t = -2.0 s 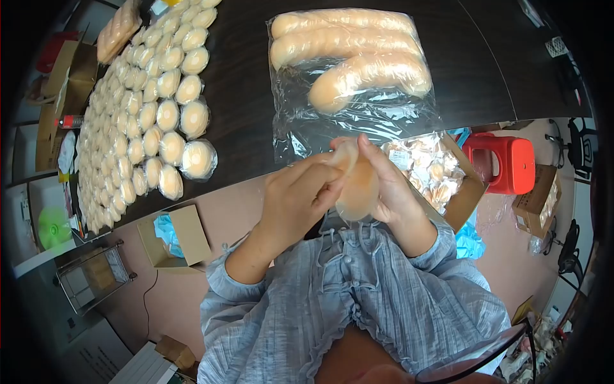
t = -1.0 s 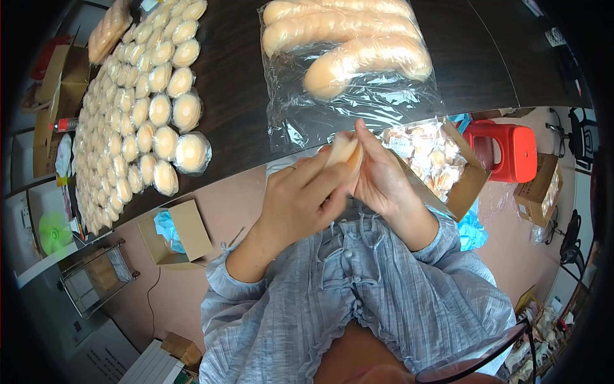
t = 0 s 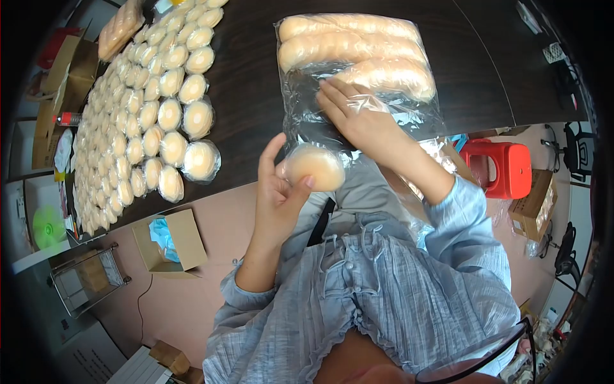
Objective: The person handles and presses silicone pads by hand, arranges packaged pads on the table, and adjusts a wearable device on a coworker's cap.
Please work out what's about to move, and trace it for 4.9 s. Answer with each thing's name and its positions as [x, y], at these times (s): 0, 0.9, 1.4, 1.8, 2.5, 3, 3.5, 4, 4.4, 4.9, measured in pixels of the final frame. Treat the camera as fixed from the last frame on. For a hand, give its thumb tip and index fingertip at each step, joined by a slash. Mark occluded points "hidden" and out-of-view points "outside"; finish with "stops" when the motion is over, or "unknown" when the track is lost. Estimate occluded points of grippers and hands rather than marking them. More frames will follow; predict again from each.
stack of peach silicone pads: [315, 169] [332, 155] [266, 63] outside outside outside outside hidden hidden hidden
stack of peach silicone pads: hidden hidden hidden [326, 77] [322, 85] [303, 106] [338, 150] [338, 171] [338, 175] [334, 183]
left hand: [311, 179]/[293, 145] [328, 172]/[330, 151] [256, 88]/[255, 53] outside outside [258, 93]/[261, 45] [334, 181]/[335, 163] [328, 202]/[327, 188] [328, 198]/[328, 192] [326, 205]/[319, 198]
right hand: [332, 117]/[324, 91] [356, 141]/[323, 131] [335, 151]/[312, 135] [346, 101]/[326, 76] [324, 97]/[311, 83] [313, 112]/[293, 100] [357, 137]/[327, 130] [346, 154]/[326, 145] [350, 155]/[326, 152] [347, 162]/[323, 158]

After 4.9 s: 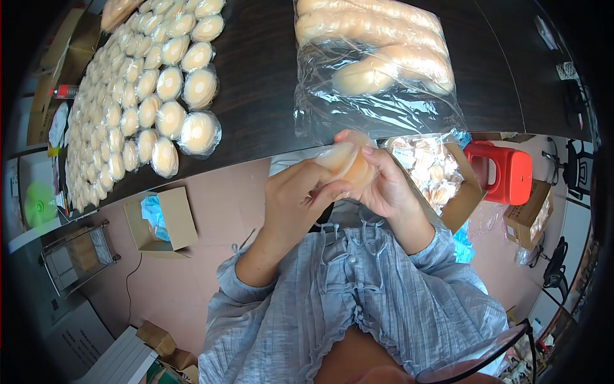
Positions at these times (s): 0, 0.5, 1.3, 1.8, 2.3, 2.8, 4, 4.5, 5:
stack of peach silicone pads: [349, 165] [348, 163] [350, 160] [346, 164] [356, 169] [345, 166] [326, 147] outside outside
stack of peach silicone pads: hidden hidden hidden hidden hidden hidden hidden [372, 132] [385, 113]
left hand: [338, 189]/[331, 180] [339, 182]/[341, 172] [343, 188]/[351, 174] [338, 187]/[343, 173] [345, 199]/[349, 188] [336, 194]/[338, 180] [326, 168]/[298, 121] outside outside
right hand: [366, 144]/[339, 138] [368, 145]/[339, 138] [372, 145]/[338, 141] [367, 149]/[332, 155] [371, 145]/[333, 144] [371, 153]/[337, 147] [344, 167]/[340, 139] [375, 125]/[361, 102] [395, 104]/[374, 91]

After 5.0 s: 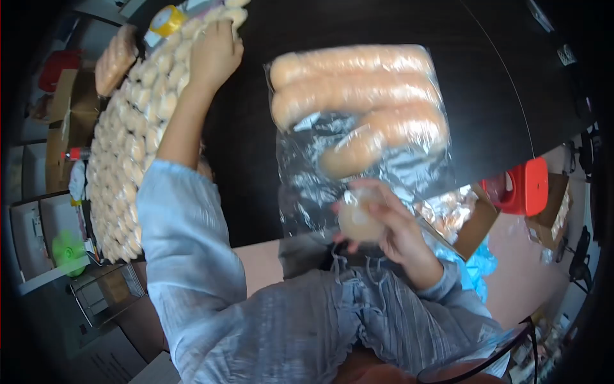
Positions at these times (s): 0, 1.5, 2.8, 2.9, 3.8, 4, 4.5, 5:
stack of peach silicone pads: [362, 215] [307, 273] [331, 245] [331, 245] [324, 251] [320, 253] stops
left hand: [237, 37]/[230, 28] [303, 286]/[299, 275] [326, 270]/[323, 262] [326, 270]/[325, 262] [314, 280]/[317, 278] [317, 278]/[312, 278] [316, 285]/[303, 288] [315, 274]/[308, 277]
right hand: [370, 207]/[353, 186] [337, 162]/[310, 155] [343, 229]/[316, 210] [340, 231]/[317, 213] [340, 235]/[310, 230] [337, 237]/[306, 232] [333, 253]/[305, 230] [334, 251]/[309, 230]

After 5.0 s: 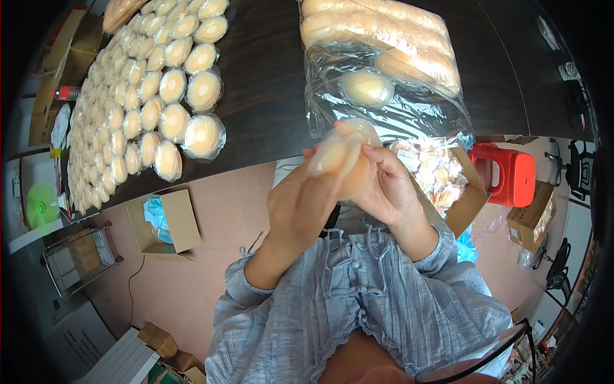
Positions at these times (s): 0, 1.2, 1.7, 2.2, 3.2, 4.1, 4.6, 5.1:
stack of peach silicone pads: [345, 161] [343, 153] outside outside outside stops
stack of peach silicone pads: [366, 88] [366, 88] [366, 88] [357, 85] [405, 61] [376, 65] [376, 114] [366, 139]
left hand: [339, 181]/[335, 176] [339, 174]/[335, 158] outside outside [392, 163]/[400, 138] [389, 149]/[382, 112] [385, 151]/[379, 95] [384, 168]/[370, 108]
right hand: [367, 148]/[337, 126] [367, 155]/[338, 131] [406, 138]/[384, 94] [365, 107]/[349, 71] [417, 87]/[388, 57] [379, 80]/[361, 55] [392, 101]/[369, 93] [380, 116]/[361, 109]

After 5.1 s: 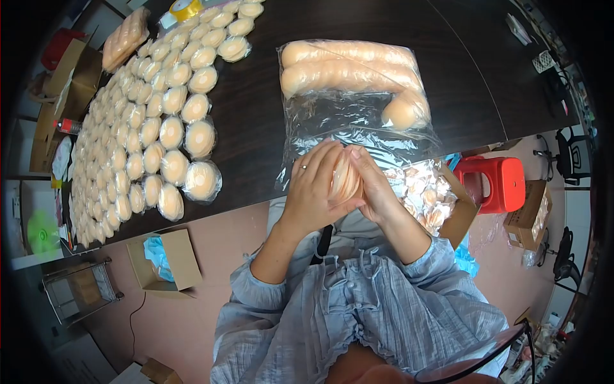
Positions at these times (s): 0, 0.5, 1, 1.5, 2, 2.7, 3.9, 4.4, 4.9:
stack of peach silicone pads: [343, 176] [349, 187] [355, 195] [358, 202] [355, 210] [354, 219] [353, 218] [357, 218] [351, 217]
left hand: [360, 199]/[342, 149] [373, 213]/[348, 162] [339, 208]/[343, 191] [341, 213]/[344, 205] [331, 230]/[337, 214] [333, 223]/[334, 212] [330, 221]/[333, 212] [339, 226]/[342, 217] [326, 227]/[324, 220]
right hand: [352, 154]/[337, 149] [352, 161]/[340, 154] [364, 174]/[335, 159] [368, 175]/[332, 168] [359, 184]/[319, 191] [358, 198]/[316, 199] [352, 184]/[317, 192] [352, 185]/[325, 200] [354, 178]/[323, 208]

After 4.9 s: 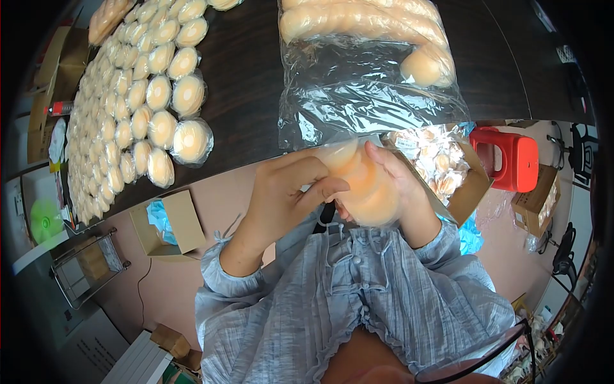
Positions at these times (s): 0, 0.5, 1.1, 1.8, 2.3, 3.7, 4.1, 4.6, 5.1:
stack of peach silicone pads: [362, 182] [365, 181] [363, 181] [364, 183] [360, 176] [226, 12] [223, 19] stops
stack of peach silicone pads: hidden hidden hidden hidden hidden [388, 174] [384, 157] [368, 180] [354, 186]
left hand: [332, 195]/[330, 187] [344, 186]/[347, 178] [337, 190]/[337, 182] [346, 194]/[342, 182] [337, 195]/[351, 181] [226, 23]/[225, 20] [371, 174]/[380, 158] [351, 188]/[349, 173] [331, 194]/[330, 186]
right hand: [368, 136]/[329, 171] [366, 131]/[326, 156] [369, 140]/[336, 168] [366, 134]/[332, 154] [364, 128]/[326, 146] [387, 157]/[354, 122] [384, 117]/[351, 111] [371, 127]/[331, 136] [359, 134]/[321, 149]

